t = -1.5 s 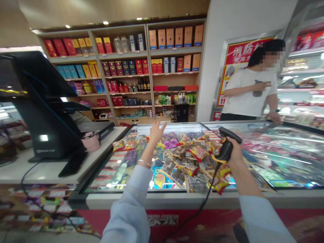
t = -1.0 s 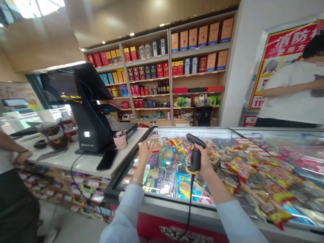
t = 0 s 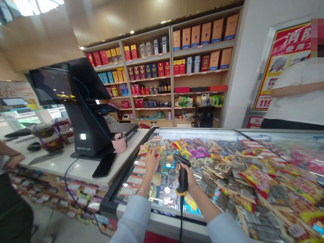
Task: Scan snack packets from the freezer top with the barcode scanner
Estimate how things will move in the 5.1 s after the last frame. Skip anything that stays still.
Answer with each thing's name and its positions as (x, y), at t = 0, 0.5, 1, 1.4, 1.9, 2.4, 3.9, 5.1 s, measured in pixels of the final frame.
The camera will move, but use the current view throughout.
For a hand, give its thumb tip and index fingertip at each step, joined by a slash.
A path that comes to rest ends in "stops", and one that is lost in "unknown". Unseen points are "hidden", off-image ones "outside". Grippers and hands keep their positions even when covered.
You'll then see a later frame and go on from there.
black and yellow barcode scanner: (183, 174) (180, 177) (180, 177) (180, 177) (216, 168) hidden (183, 168) (168, 173)
yellow and red snack packet: (154, 151) (155, 149) (156, 149) (156, 149) (182, 143) (242, 163) hidden hidden
left hand: (158, 155)/(157, 149) (151, 149)/(153, 145) (153, 149)/(154, 144) (153, 149)/(154, 144) (181, 147)/(180, 139) (244, 168)/(239, 156) (141, 153)/(146, 150) (146, 153)/(142, 150)
right hand: (181, 163)/(178, 170) (178, 164)/(175, 172) (179, 164)/(175, 172) (179, 164)/(175, 171) (214, 154)/(208, 160) unknown

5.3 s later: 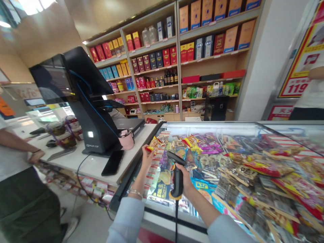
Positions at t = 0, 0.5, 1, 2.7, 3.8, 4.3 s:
black and yellow barcode scanner: (178, 175) (178, 175) (178, 175) hidden outside (193, 163)
yellow and red snack packet: (153, 145) (152, 145) (152, 145) (248, 149) hidden hidden
left hand: (154, 150)/(149, 147) (152, 149)/(146, 146) (153, 149)/(147, 146) (258, 152)/(251, 143) (185, 139)/(186, 136) (155, 146)/(155, 143)

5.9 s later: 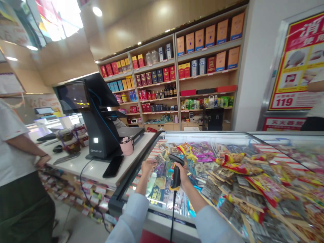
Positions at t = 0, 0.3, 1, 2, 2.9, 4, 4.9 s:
black and yellow barcode scanner: (176, 172) (176, 172) (174, 174) (207, 170) (299, 200) (296, 201) (249, 175)
clear packet of brown snacks: (154, 161) (152, 160) (148, 157) (183, 156) (229, 156) hidden hidden
right hand: (175, 161)/(174, 167) (175, 162)/(173, 168) (173, 162)/(170, 170) (202, 159)/(201, 161) (291, 183)/(293, 188) (284, 183)/(289, 190) (242, 162)/(242, 164)

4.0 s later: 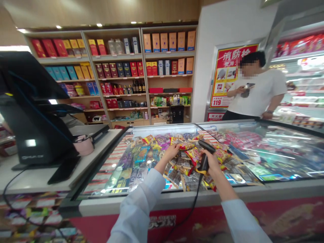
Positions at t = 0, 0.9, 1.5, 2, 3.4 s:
black and yellow barcode scanner: (205, 158) (182, 148) (148, 160) (148, 161) (144, 164)
clear packet of dark snacks with tan edges: hidden hidden (126, 141) (133, 141) (119, 144)
left hand: (179, 145)/(179, 147) (137, 139)/(138, 137) (132, 147)/(133, 141) (135, 147)/(139, 143) (118, 148)/(118, 147)
right hand: (201, 150)/(202, 153) (179, 140)/(180, 142) (145, 153)/(145, 156) (145, 153)/(145, 156) (140, 157)/(140, 162)

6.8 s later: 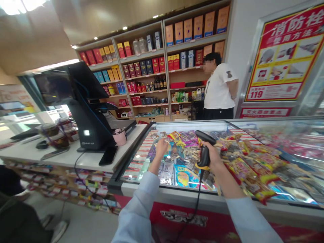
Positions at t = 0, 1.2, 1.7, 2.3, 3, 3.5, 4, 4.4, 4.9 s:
black and yellow barcode scanner: (205, 151) (170, 157) (170, 158) (170, 158) (170, 158) (170, 158) (170, 156) (200, 150) (250, 156)
small clear packet of dark snacks: hidden (158, 144) (153, 141) (151, 139) (149, 138) (150, 138) (151, 137) (177, 139) (200, 147)
left hand: (167, 143)/(168, 139) (160, 150)/(156, 145) (153, 146)/(150, 139) (152, 145)/(149, 137) (150, 143)/(145, 136) (150, 143)/(146, 137) (152, 144)/(147, 137) (177, 146)/(175, 136) (200, 147)/(199, 143)
right hand: (201, 142)/(201, 146) (166, 150)/(168, 153) (166, 150)/(166, 154) (167, 151)/(167, 152) (167, 150)/(167, 152) (167, 150)/(167, 152) (168, 148)/(167, 150) (197, 141)/(195, 143) (248, 146)/(247, 150)

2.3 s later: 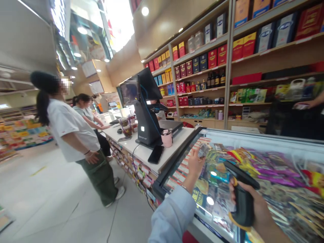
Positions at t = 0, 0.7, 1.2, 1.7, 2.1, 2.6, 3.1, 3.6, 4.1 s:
black and yellow barcode scanner: (242, 199) (243, 199) (244, 199) (243, 195) outside hidden hidden outside (226, 180)
small clear packet of dark snacks: (203, 150) (200, 148) (201, 148) (203, 149) (257, 168) outside hidden hidden hidden
left hand: (204, 159)/(199, 147) (201, 155)/(195, 145) (201, 155)/(196, 146) (203, 157)/(198, 146) (256, 180)/(252, 160) outside/(323, 195) (322, 201)/outside (222, 154)/(227, 150) (207, 149)/(201, 140)
right hand: (235, 182)/(233, 183) (236, 183)/(234, 184) (239, 182)/(236, 184) (239, 180)/(236, 182) outside unknown

